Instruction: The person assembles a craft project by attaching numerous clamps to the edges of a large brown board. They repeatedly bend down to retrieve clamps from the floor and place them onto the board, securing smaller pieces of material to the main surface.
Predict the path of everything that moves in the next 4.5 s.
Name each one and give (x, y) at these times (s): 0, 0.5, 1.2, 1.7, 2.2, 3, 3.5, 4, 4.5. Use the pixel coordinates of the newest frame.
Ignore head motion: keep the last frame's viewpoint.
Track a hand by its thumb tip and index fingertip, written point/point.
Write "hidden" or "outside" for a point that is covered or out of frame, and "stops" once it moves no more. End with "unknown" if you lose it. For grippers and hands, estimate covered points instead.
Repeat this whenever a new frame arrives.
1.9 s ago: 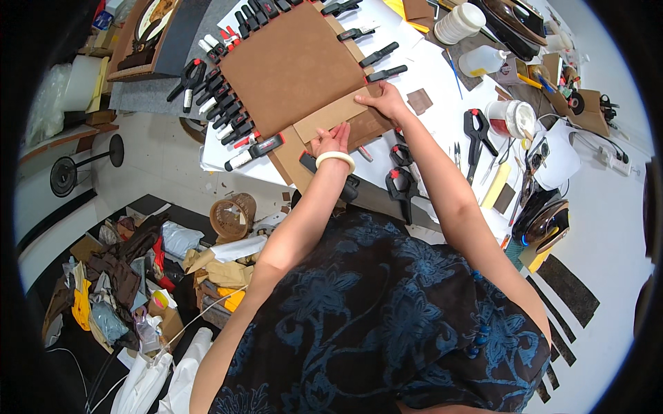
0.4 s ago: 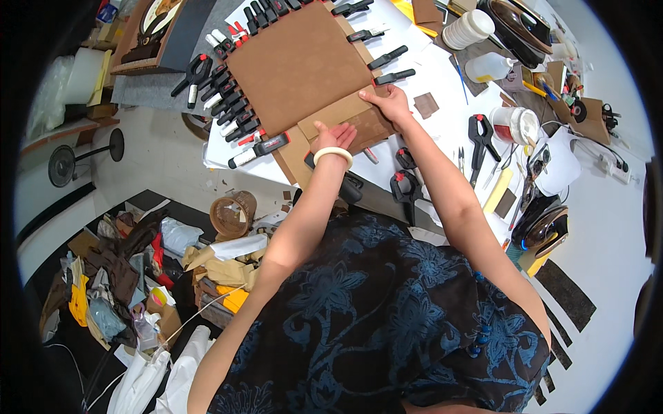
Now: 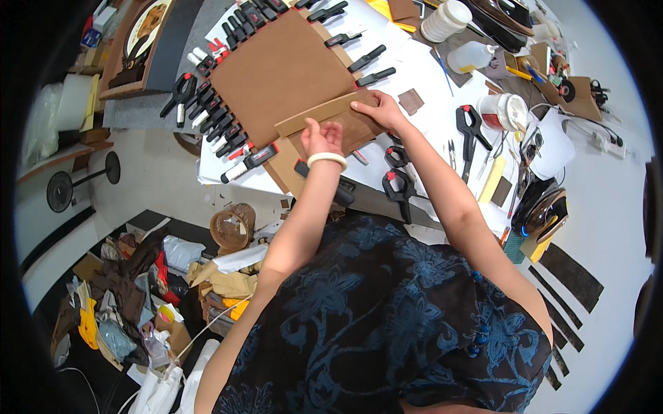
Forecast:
tan cardboard strip: (321, 112) (362, 141) (323, 118) (322, 120) (319, 120) stops
left hand: (308, 117)/(314, 126) (354, 142)/(357, 144) (304, 122)/(323, 125) (307, 129)/(322, 131) (305, 124)/(327, 132) (306, 123)/(332, 134) (306, 128)/(327, 133) (301, 127)/(327, 137) (315, 128)/(330, 142)
right hand: (353, 105)/(363, 96) (372, 136)/(374, 133) (337, 103)/(356, 95) (337, 106)/(355, 98) stops

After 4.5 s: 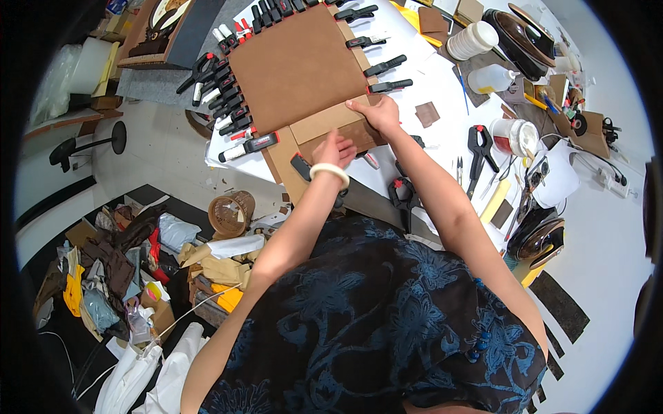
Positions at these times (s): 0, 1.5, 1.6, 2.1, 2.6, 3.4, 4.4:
left hand: (328, 125)/(341, 141) (305, 126)/(332, 127) (304, 126)/(331, 128) (308, 133)/(335, 137) (306, 136)/(328, 138) (309, 126)/(333, 124) (308, 125)/(333, 124)

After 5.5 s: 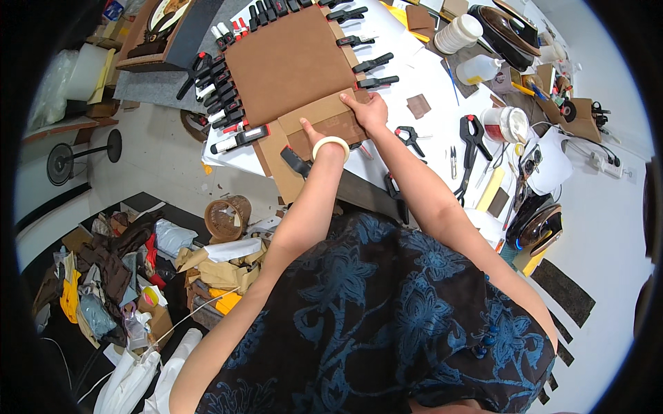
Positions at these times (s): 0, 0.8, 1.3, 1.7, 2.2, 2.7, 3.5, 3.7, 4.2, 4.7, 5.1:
tan cardboard strip: (317, 112) (318, 113) (320, 114) (322, 114) (380, 111) (368, 132) (314, 134) (312, 135) (322, 140) (352, 132) (353, 135)
left hand: (298, 119)/(320, 119) (299, 119)/(323, 121) (302, 120)/(325, 123) (301, 119)/(324, 121) (343, 141)/(349, 155) (277, 147)/(278, 137) (280, 131)/(268, 131) (289, 124)/(260, 127) (280, 127)/(262, 128) (281, 150)/(281, 143) (282, 147)/(283, 143)
right hand: (340, 98)/(367, 99) (343, 99)/(362, 98) (347, 103)/(361, 99) (348, 101)/(362, 101) (412, 101)/(414, 101) (396, 147)/(394, 136) (323, 149)/(331, 148) (314, 138)/(326, 136) (317, 131)/(326, 127) (335, 146)/(348, 140) (306, 185)/(330, 174)

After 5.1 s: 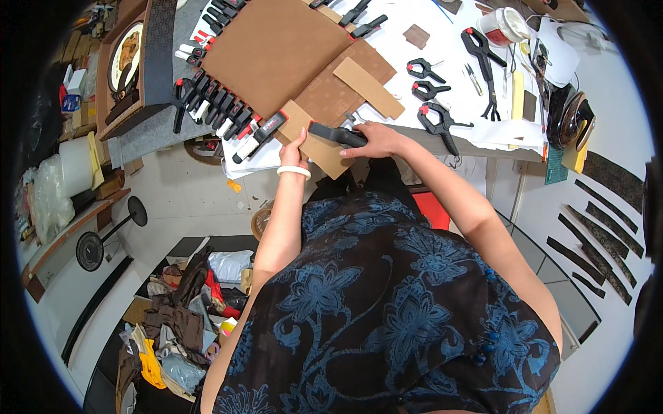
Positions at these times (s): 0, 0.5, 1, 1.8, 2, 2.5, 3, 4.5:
large black spring clamp with red tips: (437, 120) (437, 120) (437, 120) (437, 120) (437, 119) (440, 121) (466, 110) (455, 89)
left hand: (302, 129)/(301, 125) (301, 129)/(299, 126) (301, 129)/(300, 126) (289, 169)/(290, 160) (291, 170)/(292, 161) (295, 165)/(295, 155) (298, 167)/(298, 157) (291, 162)/(291, 157)
right hand: (344, 154)/(361, 135) (337, 147)/(356, 138) (346, 127)/(359, 124) (438, 109)/(449, 92) (436, 127)/(452, 108) (453, 143)/(462, 117) (474, 127)/(481, 102) (433, 61)/(445, 53)

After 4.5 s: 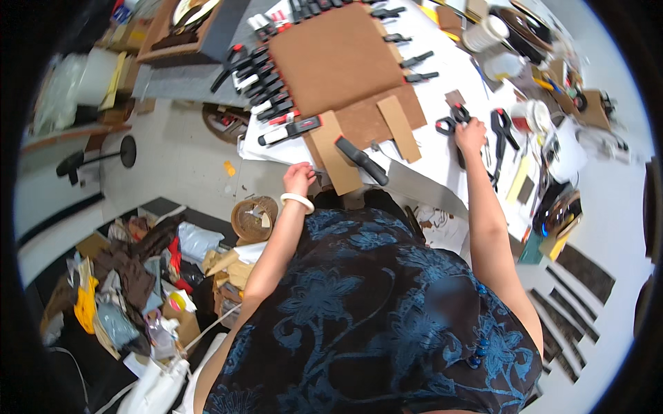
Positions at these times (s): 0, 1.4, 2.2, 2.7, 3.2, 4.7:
small black spring clamp: (416, 60) (416, 60) (411, 60) (462, 39) stops
small black spring clamp: (421, 77) (421, 77) (421, 77) (421, 77) (422, 74) (472, 53)
left hand: (306, 167)/(308, 163) (260, 135)/(257, 131) (399, 90)/(396, 77) (389, 94)/(392, 80) (387, 94)/(392, 79) (401, 86)/(399, 77)
right hand: (460, 126)/(472, 122) (431, 116)/(436, 107) (399, 51)/(411, 65) (416, 64)/(422, 70) (408, 74)/(421, 89) (397, 32)/(407, 50)

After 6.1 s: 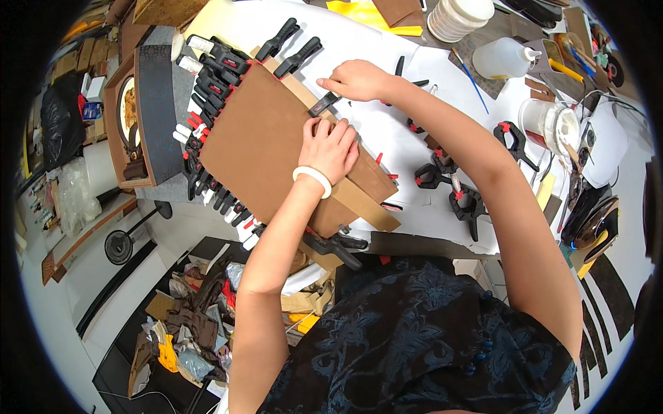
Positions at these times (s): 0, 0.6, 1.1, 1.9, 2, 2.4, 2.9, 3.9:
small black spring clamp: (325, 102) (323, 104) (339, 93) (329, 70) (326, 65) stops
small black spring clamp: (297, 58) (297, 58) (297, 58) (297, 58) (297, 58) (297, 58) (299, 60) (340, 24)
small black spring clamp: (278, 40) (278, 40) (278, 40) (278, 40) (278, 40) (278, 40) (278, 40) (286, 21)
left hand: (353, 144)/(350, 135) (340, 165)/(338, 149) (349, 161)/(343, 132) (357, 152)/(347, 131) (357, 152)/(347, 132) (357, 152)/(347, 133) (358, 154)/(351, 131) (348, 136)/(339, 106)
right hand: (318, 83)/(344, 91) (319, 83)/(343, 90) (337, 68)/(358, 76) (329, 59)/(340, 55) (321, 68)/(328, 61) (290, 70)/(300, 71) (291, 48)/(323, 51) (282, 38)/(287, 31)

